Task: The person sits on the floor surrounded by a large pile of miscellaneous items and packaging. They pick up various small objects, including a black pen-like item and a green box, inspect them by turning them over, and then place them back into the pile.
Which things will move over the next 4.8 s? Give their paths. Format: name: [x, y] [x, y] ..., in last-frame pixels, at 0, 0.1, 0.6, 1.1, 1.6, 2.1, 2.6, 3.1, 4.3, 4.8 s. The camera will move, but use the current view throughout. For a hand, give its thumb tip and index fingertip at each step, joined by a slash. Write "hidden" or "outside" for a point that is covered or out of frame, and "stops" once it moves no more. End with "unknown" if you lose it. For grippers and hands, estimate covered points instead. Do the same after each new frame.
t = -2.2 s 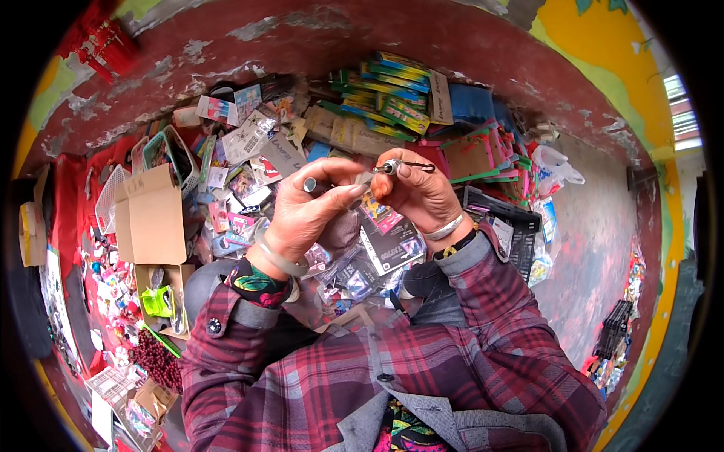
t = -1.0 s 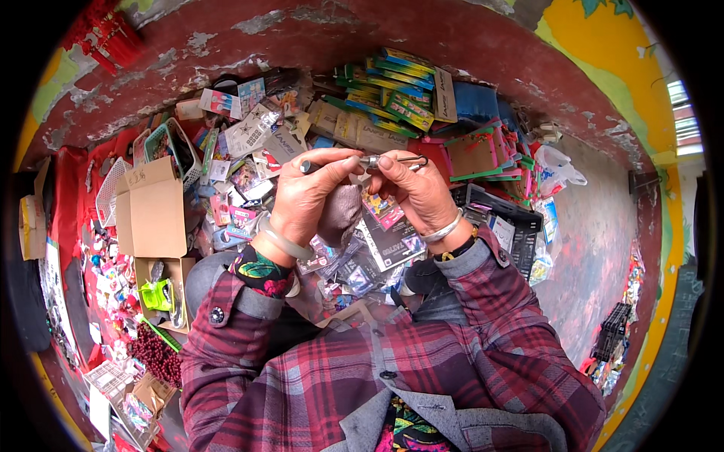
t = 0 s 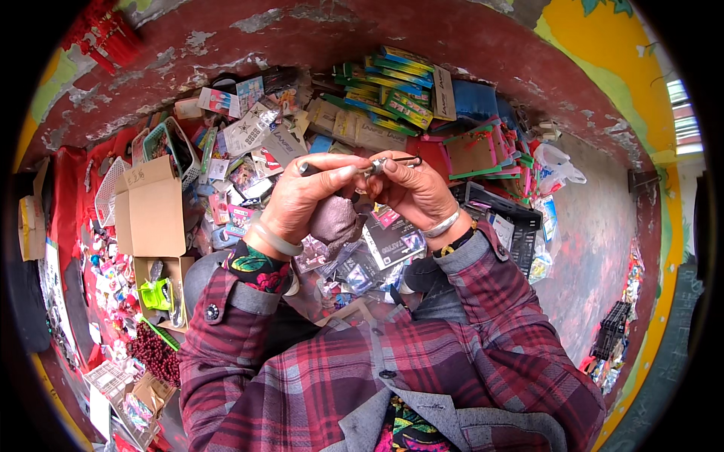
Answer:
black pen barrel: [308, 168] [308, 169] [305, 170] [303, 164] [301, 163] [306, 168] [325, 192] [344, 187] [381, 162] [381, 153]
silver pen top with round disc: [387, 164] [387, 164] [386, 163] [389, 159] [390, 159] [393, 161] [394, 163] [403, 156] [431, 155] [429, 164]
left hand: [352, 171]/[364, 163] [349, 170]/[363, 160] [350, 170]/[362, 164] [345, 162]/[355, 153] [343, 162]/[350, 156] [349, 165]/[359, 156] [361, 182]/[361, 171] [361, 184]/[362, 165] [325, 144]/[369, 170] [332, 149]/[365, 159]
right hand: [391, 159]/[370, 164] [392, 158]/[370, 165] [393, 161]/[371, 163] [390, 165]/[378, 147] [388, 169]/[381, 146] [387, 173]/[385, 147] [389, 174]/[389, 151] [402, 164]/[397, 144] [412, 154]/[412, 143] [433, 129]/[419, 133]

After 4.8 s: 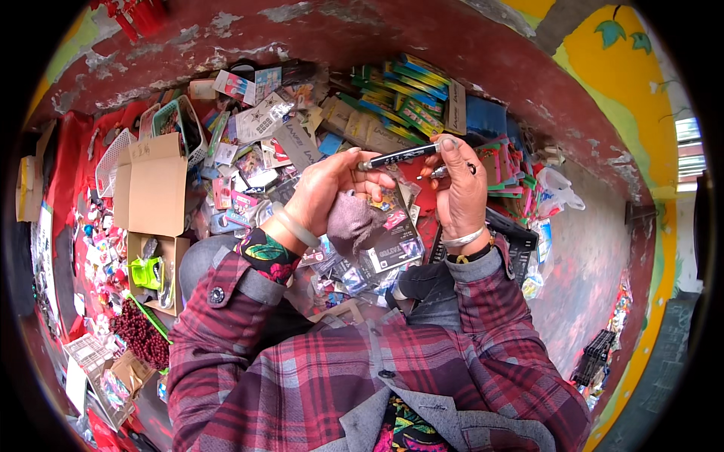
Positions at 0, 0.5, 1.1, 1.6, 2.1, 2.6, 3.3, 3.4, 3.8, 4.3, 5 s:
black pen barrel: [399, 156] [395, 156] [398, 155] [398, 158] [352, 165] [350, 172] [352, 175] [352, 175] [354, 164] [356, 166] [368, 184]
silver pen top with round disc: [443, 172] [435, 173] [438, 171] [441, 174] [400, 197] [395, 200] [395, 202] [395, 201] [387, 206] [416, 161] [405, 173]
pinkish-purple cloth: [352, 219] [351, 217] [351, 216] [350, 213] [320, 206] [310, 211] [307, 211] [309, 212] [325, 212] [326, 221] [330, 227]
left hand: [352, 146]/[382, 160] [353, 149]/[381, 153] [356, 147]/[380, 153] [354, 144]/[379, 153] [337, 128]/[355, 139] [339, 143]/[351, 146] [336, 158]/[355, 150] [334, 158]/[355, 152] [352, 162]/[365, 147] [361, 172]/[370, 168] [370, 195]/[374, 185]
right hand: [452, 140]/[437, 142] [442, 143]/[428, 146] [447, 140]/[431, 143] [443, 146]/[432, 142] [381, 186]/[372, 188] [373, 190]/[368, 193] [374, 195]/[366, 198] [376, 192]/[365, 194] [371, 191]/[357, 191] [420, 166]/[411, 142] [408, 188]/[396, 140]

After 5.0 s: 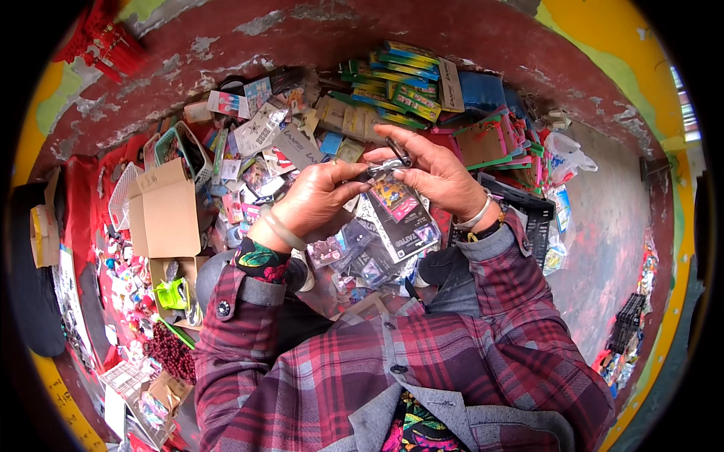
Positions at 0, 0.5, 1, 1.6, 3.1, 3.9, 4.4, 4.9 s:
black pen barrel: [362, 177] [373, 184] [372, 185] [375, 183] [372, 178] [376, 204] [360, 221] [356, 236]
silver pen top with round disc: [394, 160] [385, 171] [383, 174] [388, 168] [386, 169] [389, 194] [389, 195] [390, 201]
pinkish-purple cloth: [331, 226] [335, 233] [333, 235] [337, 231] [341, 226] [323, 245] [315, 247] [311, 255]
left hand: [365, 188]/[369, 177] [369, 199]/[371, 188] [370, 199]/[371, 189] [375, 198]/[379, 188] [371, 191]/[373, 178] [372, 214]/[369, 226] [370, 217]/[381, 228] [369, 230]/[384, 240]
right hand: [399, 175]/[379, 129] [395, 187]/[368, 140] [395, 189]/[363, 148] [390, 180]/[376, 157] [392, 178]/[388, 164] [397, 202]/[383, 187] [400, 200]/[381, 186] [395, 209]/[384, 195]

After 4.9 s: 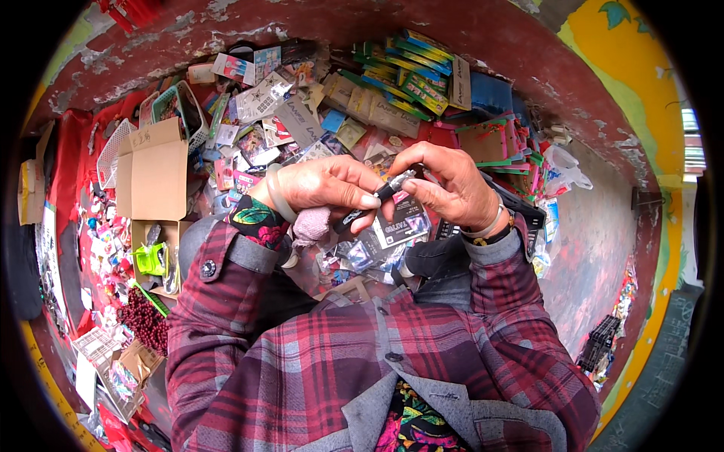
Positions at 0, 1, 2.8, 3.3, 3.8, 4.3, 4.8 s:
black pen barrel: [363, 209] [383, 207] [407, 158] [416, 136] [415, 136] [384, 123] [397, 171]
silver pen top with round disc: [404, 177] [415, 150] [429, 127] [433, 103] [431, 98] [420, 113] [373, 141]
pinkish-purple cloth: [312, 224] [327, 227] [352, 218] [349, 219] [352, 221] [340, 185] [329, 184]
left hand: [378, 204]/[390, 218] [394, 194]/[404, 210] [408, 174]/[410, 190] [399, 159]/[412, 183] [402, 162]/[409, 164] [367, 127]/[371, 136] [362, 150]/[366, 133]
right hand: [407, 187]/[398, 171] [410, 173]/[394, 167] [424, 120]/[407, 124] [422, 128]/[401, 118] [433, 122]/[395, 147] [412, 143]/[398, 156] [392, 161]/[383, 169]

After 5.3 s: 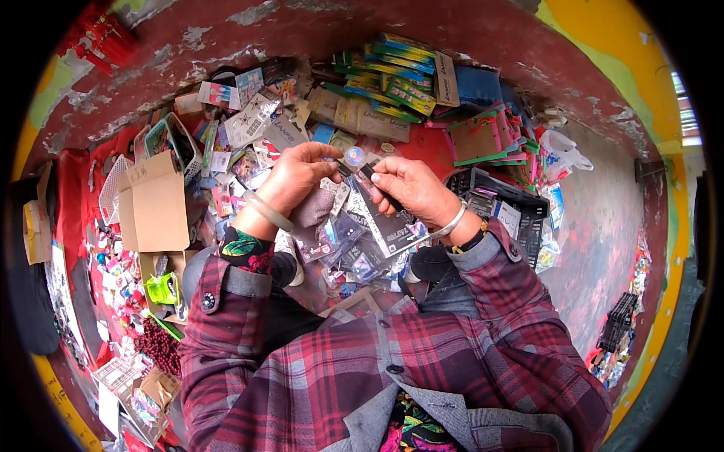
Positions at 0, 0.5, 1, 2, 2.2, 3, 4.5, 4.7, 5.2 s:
black pen barrel: [381, 188] [384, 182] [387, 170] [389, 168] [390, 166] [393, 168] [424, 145] [422, 147] [389, 173]
silver pen top with round disc: [355, 157] [359, 150] [367, 129] [368, 127] [370, 124] [373, 126] [421, 102] [416, 104] [368, 133]
pinkish-purple cloth: [315, 207] [321, 210] [324, 216] [321, 216] [321, 216] [320, 217] [324, 217] [326, 216] [325, 210]
left hand: [334, 165]/[342, 156] [336, 169]/[342, 163] [339, 170]/[342, 165] [339, 171]/[342, 167] [337, 171]/[343, 168] [337, 172]/[343, 167] [338, 173]/[345, 168] [338, 173]/[344, 168] [349, 149]/[352, 133]
right hand: [375, 176]/[371, 184] [379, 171]/[371, 174] [394, 153]/[371, 158] [395, 154]/[372, 156] [397, 151]/[374, 153] [397, 148]/[378, 155] [438, 128]/[403, 131] [434, 129]/[402, 133] [396, 148]/[372, 165]

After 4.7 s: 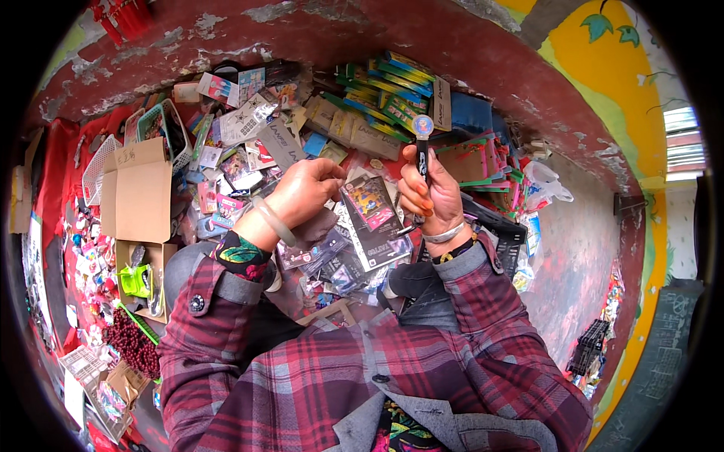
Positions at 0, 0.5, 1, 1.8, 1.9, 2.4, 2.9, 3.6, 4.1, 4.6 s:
black pen barrel: [423, 167] [389, 189] [365, 212] [341, 136] [347, 133] [379, 174] [382, 172] [382, 175] [377, 172] [369, 168]
silver pen top with round disc: [423, 127] [373, 148] [381, 142] [393, 134] [396, 126] [435, 146] [433, 152] [427, 162] [429, 147] [421, 148]
pinkish-purple cloth: [319, 224] [323, 218] [326, 225] [313, 196] [317, 195] [323, 229] [320, 231] [320, 230] [333, 227] [325, 220]
left hand: [336, 183]/[342, 179] [355, 160]/[357, 146] [350, 155]/[351, 173] [308, 128]/[313, 127] [311, 130]/[315, 129] [367, 189]/[367, 172] [362, 183]/[366, 183] [360, 183]/[367, 187] [362, 187]/[363, 172] [353, 185]/[353, 168]
right hand: [436, 152]/[406, 152] [399, 165]/[373, 179] [370, 187]/[347, 209] [422, 145]/[418, 149] [417, 148]/[404, 168] [413, 145]/[415, 165] [412, 155]/[410, 160] [418, 170]/[411, 156] [410, 154]/[415, 160] [433, 143]/[419, 138]

